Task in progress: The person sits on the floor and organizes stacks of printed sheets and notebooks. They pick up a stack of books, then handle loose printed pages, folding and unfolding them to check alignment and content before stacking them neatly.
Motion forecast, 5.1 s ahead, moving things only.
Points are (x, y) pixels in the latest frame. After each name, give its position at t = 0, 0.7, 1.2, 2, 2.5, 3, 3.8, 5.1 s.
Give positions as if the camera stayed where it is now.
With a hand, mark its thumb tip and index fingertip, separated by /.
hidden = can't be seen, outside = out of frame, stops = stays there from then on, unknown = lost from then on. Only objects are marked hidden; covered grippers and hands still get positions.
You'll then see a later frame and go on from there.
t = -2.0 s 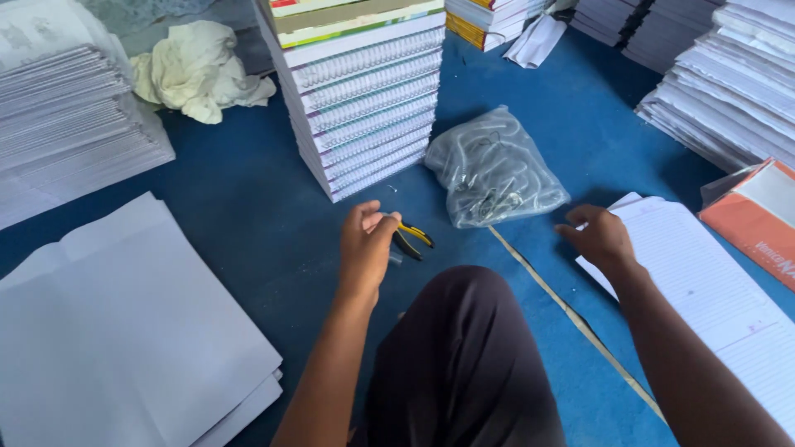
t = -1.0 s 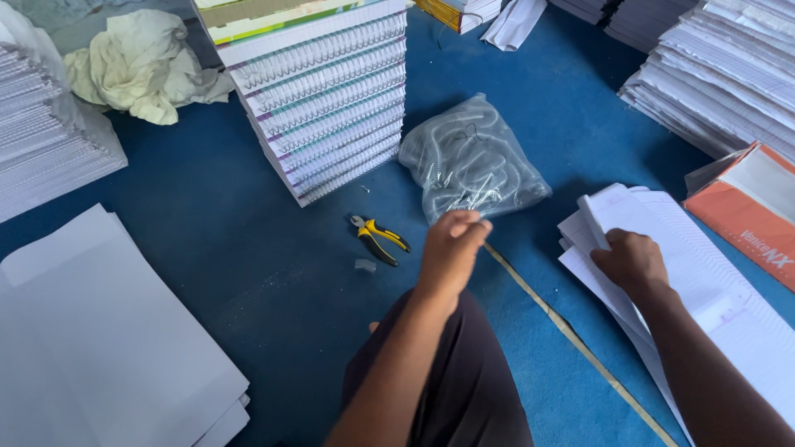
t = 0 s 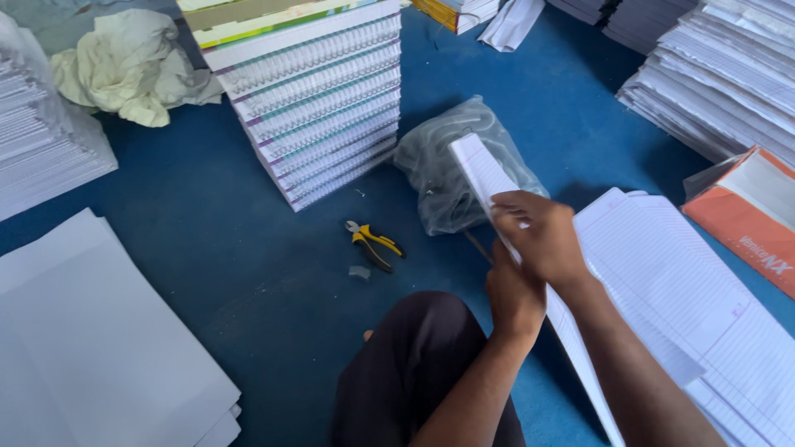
folded ruled paper sheets with pink margins: (559, 292) (503, 216) (377, 250) (202, 294) (217, 254) (237, 256) (200, 276) (232, 284)
left hand: (540, 257)/(518, 240) (480, 234)/(472, 208) (291, 219)/(284, 191) (134, 261)/(127, 234) (175, 239)/(152, 237) (225, 238)/(192, 250) (235, 224)/(202, 234) (163, 331)/(178, 331)
right hand: (501, 215)/(500, 195) (583, 212)/(570, 208) (500, 223)/(478, 205) (356, 283)/(337, 244) (318, 255)/(302, 219) (300, 257)/(279, 219) (269, 285)/(254, 239) (353, 238)/(353, 220)

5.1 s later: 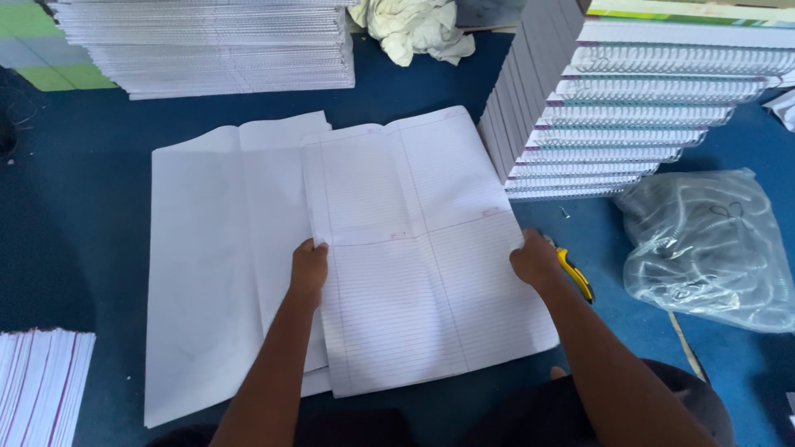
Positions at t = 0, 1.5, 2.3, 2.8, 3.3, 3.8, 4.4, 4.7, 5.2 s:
large blank white creased sheets: (242, 261) (238, 256) (244, 253) (243, 253) (236, 266) (225, 274) stops
left hand: (325, 242)/(333, 248) (303, 346)/(300, 365) (300, 335)/(305, 343) (285, 323)/(281, 325) (264, 353)/(257, 351) (246, 369)/(242, 368) (284, 357)/(253, 359) (354, 339)/(325, 330) (342, 345)/(317, 330)
right hand: (517, 248)/(522, 230) (436, 266)/(436, 233) (425, 305)/(434, 269) (440, 330)/(432, 265) (446, 363)/(419, 283) (445, 353)/(417, 285) (449, 350)/(417, 291) (448, 359)/(421, 298) (433, 362)/(420, 291)

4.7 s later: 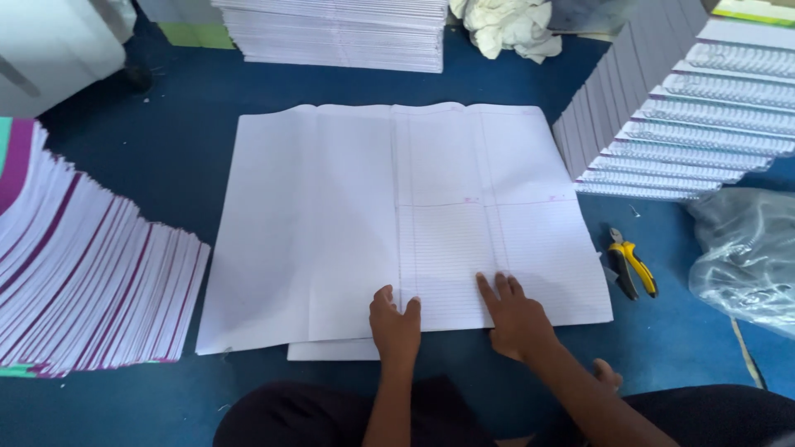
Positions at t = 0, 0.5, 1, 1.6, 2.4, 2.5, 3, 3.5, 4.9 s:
left hand: (415, 299)/(387, 288) (400, 304)/(377, 288) (390, 303)/(367, 287) (380, 305)/(357, 287) (365, 298)/(342, 283) (368, 293)/(347, 277) (585, 250)/(570, 223) (793, 320)/(759, 288) outside/(780, 368)
right hand: (499, 332)/(481, 273) (486, 332)/(482, 266) (679, 272)/(710, 230) outside outside outside outside outside outside

